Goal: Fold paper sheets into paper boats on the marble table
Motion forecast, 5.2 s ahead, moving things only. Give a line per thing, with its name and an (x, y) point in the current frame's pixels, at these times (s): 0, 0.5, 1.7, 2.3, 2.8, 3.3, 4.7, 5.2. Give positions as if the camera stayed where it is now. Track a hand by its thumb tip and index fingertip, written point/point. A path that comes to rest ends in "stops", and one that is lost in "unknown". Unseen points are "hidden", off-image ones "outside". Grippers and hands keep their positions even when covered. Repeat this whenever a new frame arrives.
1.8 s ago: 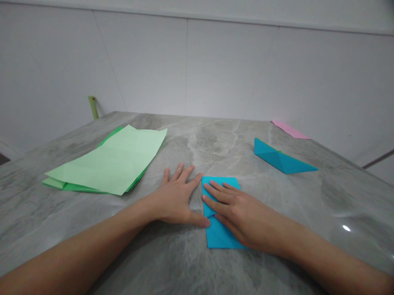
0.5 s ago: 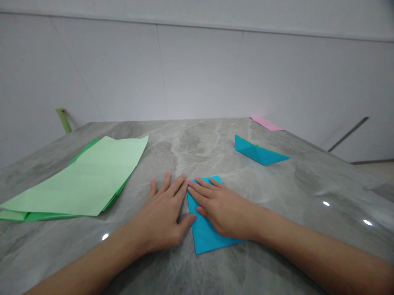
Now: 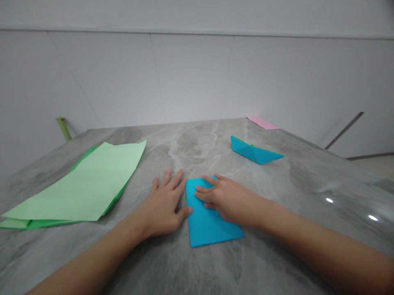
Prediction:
blue folded paper sheet: (211, 210) (203, 189) (204, 189) (205, 191) (208, 192) (208, 191) (215, 205) (215, 206)
left hand: (192, 208)/(187, 178) (191, 189)/(194, 171) (193, 184)/(192, 168) (194, 187)/(196, 173) (194, 192)/(194, 172) (196, 196)/(196, 172) (201, 203)/(191, 170) (202, 205)/(197, 175)
right hand: (205, 206)/(199, 203) (204, 185)/(188, 177) (212, 210)/(216, 219) (194, 196)/(192, 176) (203, 188)/(193, 175) (217, 195)/(206, 165) (206, 201)/(198, 175) (207, 200)/(199, 181)

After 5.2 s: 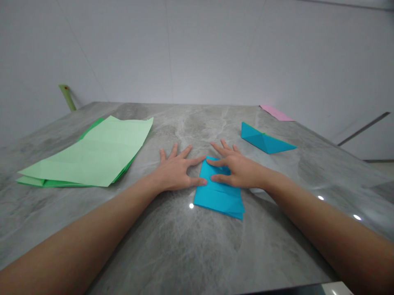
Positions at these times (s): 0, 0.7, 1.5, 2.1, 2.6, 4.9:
blue folded paper sheet: (219, 187) (218, 191) (220, 190) (221, 189) (221, 190) (210, 172)
left hand: (208, 184)/(203, 157) (202, 181)/(217, 167) (200, 181)/(218, 175) (201, 181)/(217, 174) (201, 181)/(217, 174) (201, 172)/(203, 159)
right hand: (212, 181)/(205, 162) (230, 208)/(216, 176) (219, 166)/(219, 165) (214, 157)/(217, 157) (212, 158)/(217, 158) (238, 187)/(214, 189)

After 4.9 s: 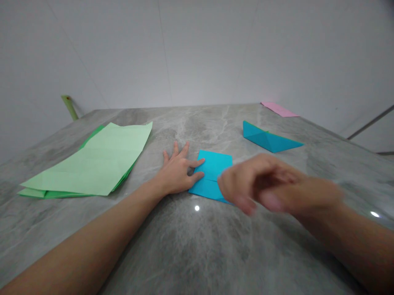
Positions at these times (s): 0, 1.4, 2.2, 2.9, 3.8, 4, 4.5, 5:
blue folded paper sheet: (212, 175) (210, 162) (215, 184) (218, 184) (219, 183) (219, 183) (216, 184) (207, 164)
left hand: (203, 176)/(205, 161) (193, 159)/(194, 158) (206, 173)/(205, 162) (214, 186)/(210, 162) (215, 193)/(213, 164) (212, 214)/(215, 168) (201, 213)/(212, 170) (206, 185)/(194, 153)
right hand: (241, 194)/(216, 195) (222, 146)/(221, 130) (213, 165)/(206, 155) (213, 174)/(218, 143) (217, 174)/(229, 137) (223, 163)/(233, 135) (224, 163)/(224, 141) (228, 152)/(225, 149)

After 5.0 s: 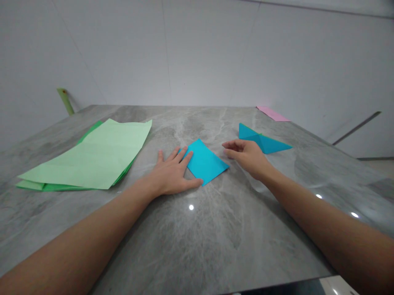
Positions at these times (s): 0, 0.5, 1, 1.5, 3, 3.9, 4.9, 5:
blue folded paper sheet: (204, 162) (200, 159) (200, 159) (208, 165) (211, 171) stops
left hand: (203, 181)/(192, 151) (200, 175)/(188, 149) (199, 175)/(188, 150) (202, 187)/(197, 155) (201, 201)/(209, 174) (198, 202)/(209, 179) (206, 199)/(208, 169) (206, 202)/(208, 169)
right hand: (224, 151)/(222, 148) (224, 150)/(223, 145) (225, 151)/(223, 147) (219, 167)/(210, 161) (216, 187)/(209, 185) (210, 179)/(226, 179) (207, 174)/(216, 175) (207, 173)/(215, 176)

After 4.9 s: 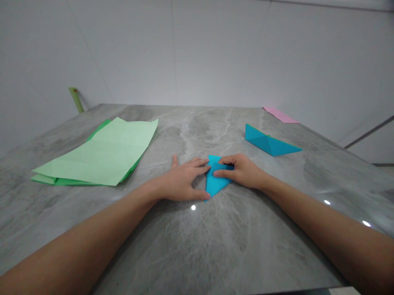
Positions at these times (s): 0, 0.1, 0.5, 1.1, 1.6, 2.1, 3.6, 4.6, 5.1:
blue folded paper sheet: (217, 174) (217, 174) (219, 176) (222, 185) (222, 186) (221, 185) (218, 170) (218, 166) (218, 164)
left hand: (211, 199)/(213, 170) (212, 203)/(214, 170) (214, 207)/(219, 171) (218, 204)/(220, 170) (220, 218)/(221, 168) (220, 218)/(219, 168) (220, 194)/(213, 164) unknown
right hand: (213, 174)/(222, 176) (213, 174)/(221, 176) (216, 172)/(221, 177) (217, 182)/(227, 183) (217, 180)/(221, 179) (217, 179)/(221, 179) (215, 180)/(208, 157) (232, 162)/(227, 140) (235, 152)/(226, 143)

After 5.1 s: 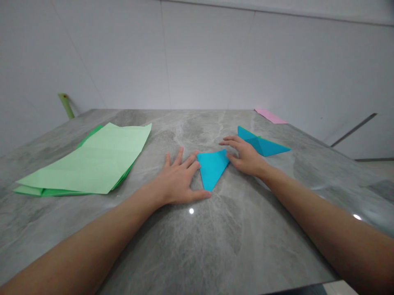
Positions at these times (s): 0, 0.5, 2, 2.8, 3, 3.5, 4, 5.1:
blue folded paper sheet: (212, 167) (210, 168) hidden (208, 174) stops
right hand: (227, 155)/(219, 145) (210, 179)/(217, 141) (218, 161)/(221, 136) (216, 189)/(211, 147) (215, 191)/(210, 149) (213, 204)/(206, 154) (213, 203)/(208, 152) (225, 155)/(219, 157)

